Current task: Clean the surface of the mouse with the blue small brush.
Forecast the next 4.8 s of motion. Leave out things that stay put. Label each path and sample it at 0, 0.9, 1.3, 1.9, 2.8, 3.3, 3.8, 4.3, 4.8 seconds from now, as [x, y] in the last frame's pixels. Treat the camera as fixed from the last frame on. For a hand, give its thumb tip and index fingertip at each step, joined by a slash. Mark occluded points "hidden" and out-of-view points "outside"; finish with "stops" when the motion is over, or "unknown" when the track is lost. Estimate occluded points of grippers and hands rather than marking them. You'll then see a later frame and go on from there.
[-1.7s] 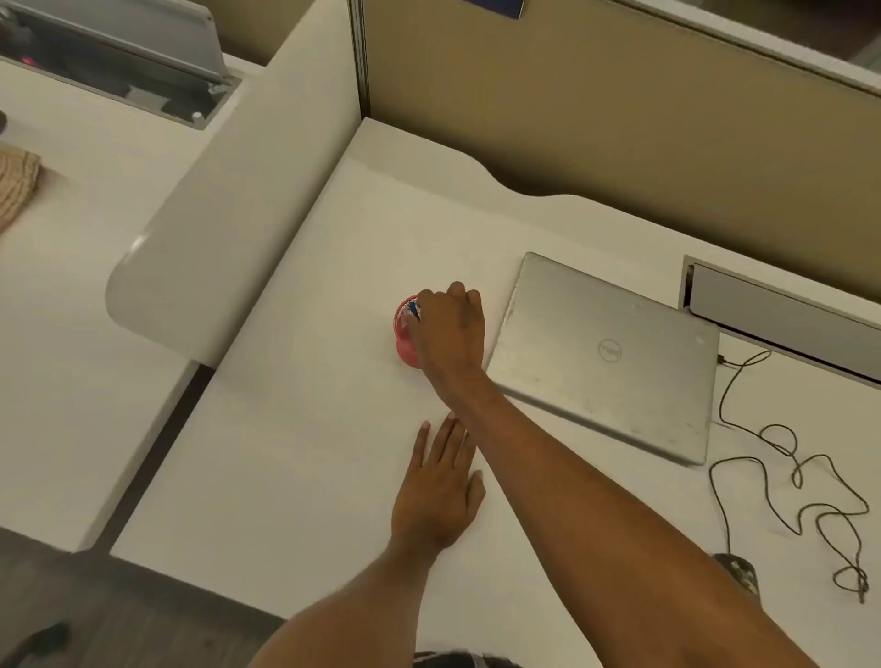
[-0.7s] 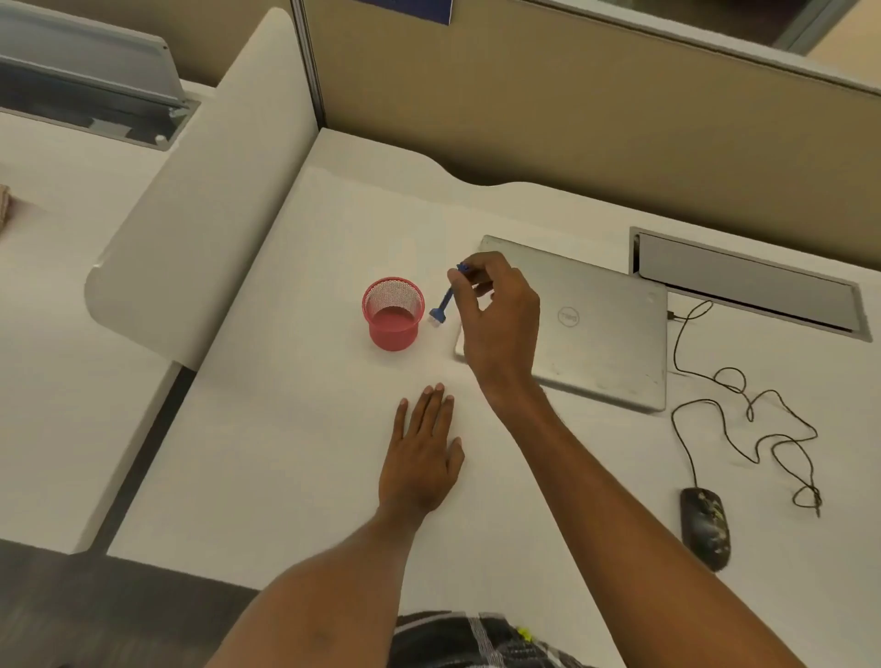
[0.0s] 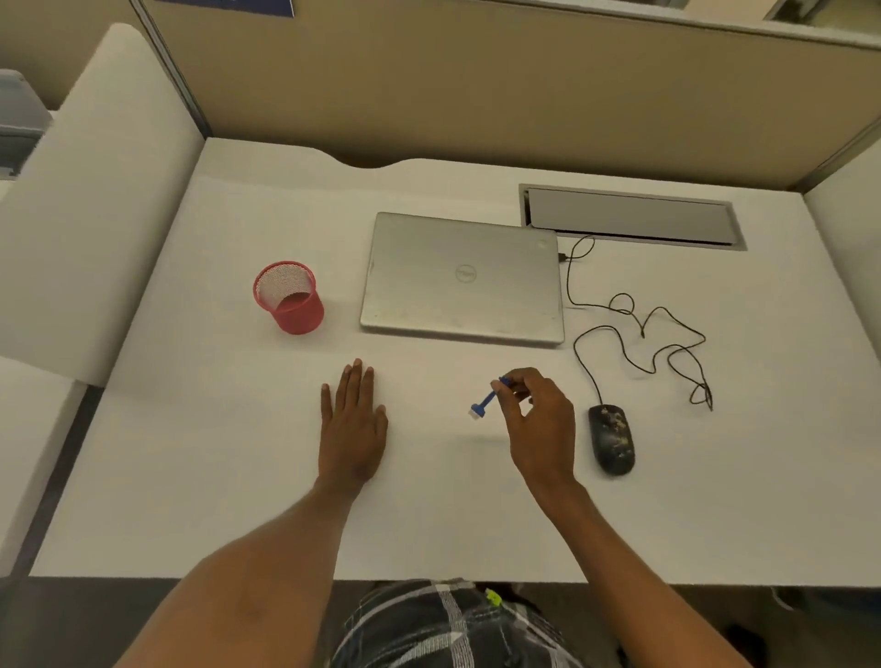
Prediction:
small blue brush: [490, 397] [704, 491] [723, 491] [721, 486] [745, 520] [717, 555] [655, 651] outside outside
black wired mouse: [611, 439] [611, 439] [611, 439] [609, 438] [613, 469] [602, 514] [572, 600] outside outside
left hand: [375, 408]/[364, 370] [592, 472]/[570, 408] [620, 486]/[591, 397] [629, 480]/[598, 398] [633, 511]/[601, 432] [621, 566]/[590, 472] outside/[564, 549] outside/[568, 627] outside/[578, 656]
right hand: [498, 382]/[501, 383] [718, 486]/[725, 482] [734, 486]/[743, 482] [732, 480]/[740, 477] [774, 516]/[769, 509] [738, 553]/[741, 549] [683, 653]/[683, 646] outside outside

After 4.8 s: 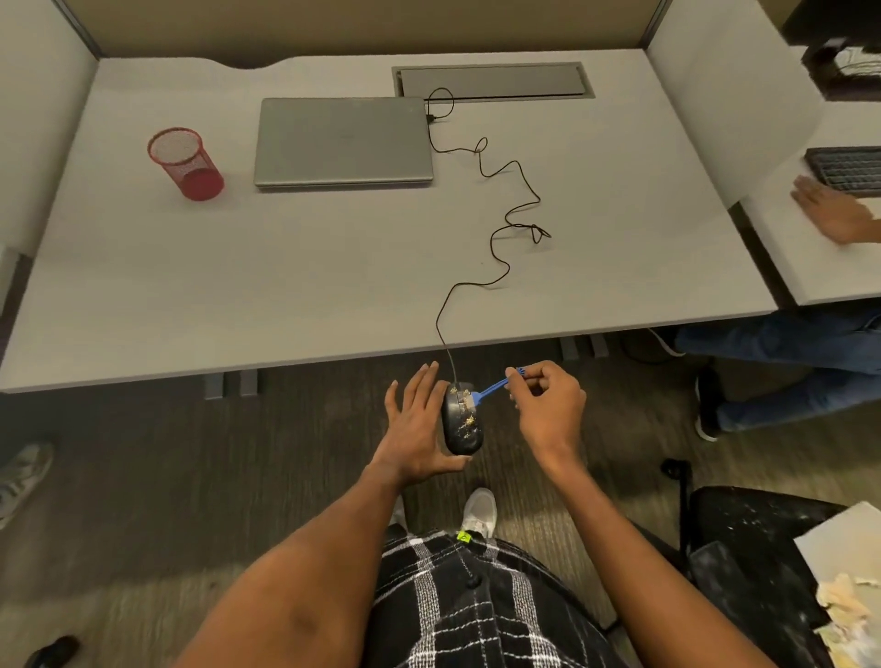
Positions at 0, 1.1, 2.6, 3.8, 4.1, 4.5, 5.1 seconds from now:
small blue brush: [496, 387] [509, 381] [500, 384] [500, 387] [500, 393] [511, 398] [512, 405]
right hand: [513, 372]/[516, 375] [521, 368]/[523, 368] [520, 369]/[523, 372] [520, 377]/[522, 378] [521, 380]/[523, 383] [531, 387]/[533, 390] [529, 394]/[530, 399]

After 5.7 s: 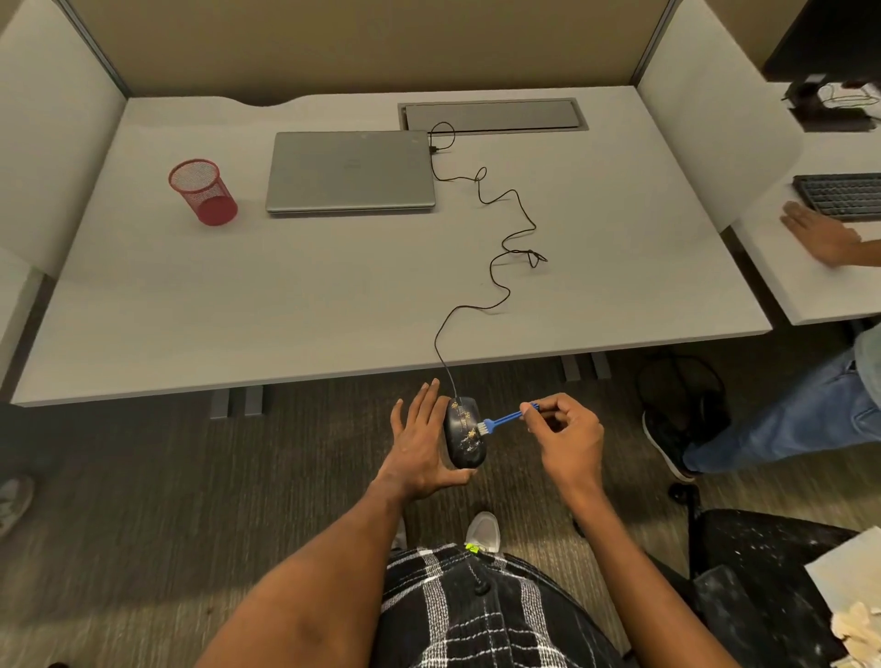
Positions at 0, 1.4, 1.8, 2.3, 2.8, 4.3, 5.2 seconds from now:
right hand: [526, 407]/[526, 411] [518, 406]/[519, 411] [513, 410]/[515, 413] [512, 413]/[513, 415] [525, 418]/[525, 419] [519, 424]/[521, 427] [513, 417]/[514, 419]

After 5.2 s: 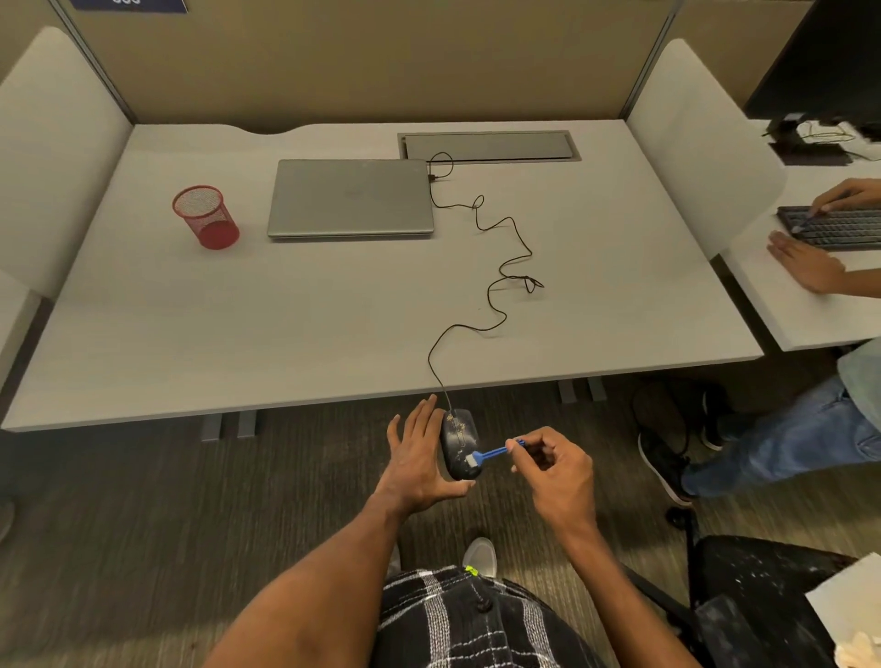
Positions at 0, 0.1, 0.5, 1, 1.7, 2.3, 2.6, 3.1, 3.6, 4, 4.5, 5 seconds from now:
small blue brush: [497, 452] [503, 449] [499, 445] [495, 440] [498, 406] [505, 404] [503, 407] [495, 411] [484, 406] [480, 406] [484, 400] [490, 405]
right hand: [512, 444]/[514, 446] [516, 444]/[517, 446] [511, 442]/[512, 443] [514, 432]/[515, 434] [516, 401]/[517, 405] [518, 396]/[521, 400] [515, 399]/[517, 402] [509, 400]/[512, 402] [500, 393]/[505, 399] [499, 393]/[502, 399] [504, 388]/[507, 393] [511, 392]/[513, 397]

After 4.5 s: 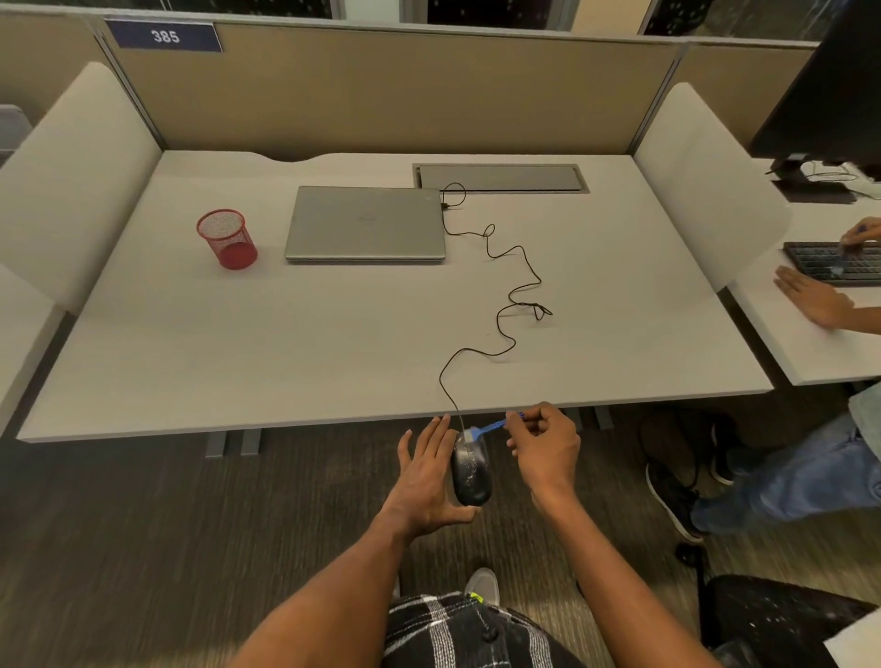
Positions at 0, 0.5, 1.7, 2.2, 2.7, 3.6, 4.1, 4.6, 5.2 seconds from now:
small blue brush: [493, 426] [499, 431] [499, 436] [495, 436] [508, 436] [506, 445] [502, 466] [510, 475] [530, 472]
right hand: [512, 415]/[515, 420] [519, 419]/[522, 424] [515, 424]/[519, 428] [512, 424]/[516, 427] [522, 427]/[524, 431] [525, 437]/[525, 440] [522, 459]/[523, 461] [535, 473]/[534, 473] [551, 469]/[551, 470]

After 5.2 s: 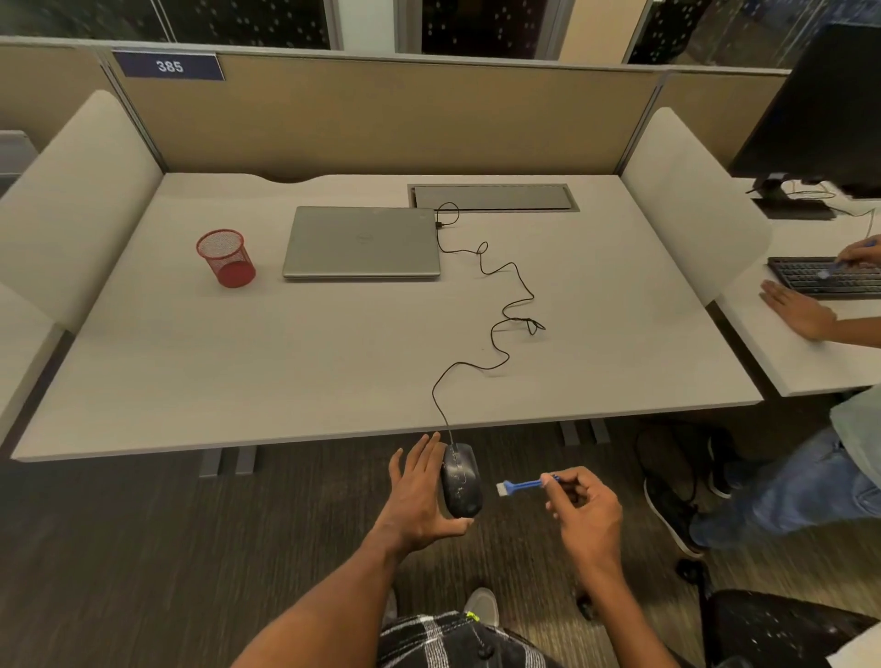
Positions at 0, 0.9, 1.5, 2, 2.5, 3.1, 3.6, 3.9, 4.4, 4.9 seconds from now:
small blue brush: [524, 485] [488, 436] [488, 447] [489, 446] [511, 449] [480, 475] [477, 467] [479, 470] [472, 500] [479, 496]
right hand: [545, 482]/[545, 483] [500, 426]/[504, 431] [504, 431]/[508, 438] [510, 432]/[512, 439] [519, 443]/[522, 447] [489, 471]/[491, 473] [484, 471]/[486, 473] [487, 475]/[489, 475] [479, 500]/[479, 497] [493, 497]/[492, 496]

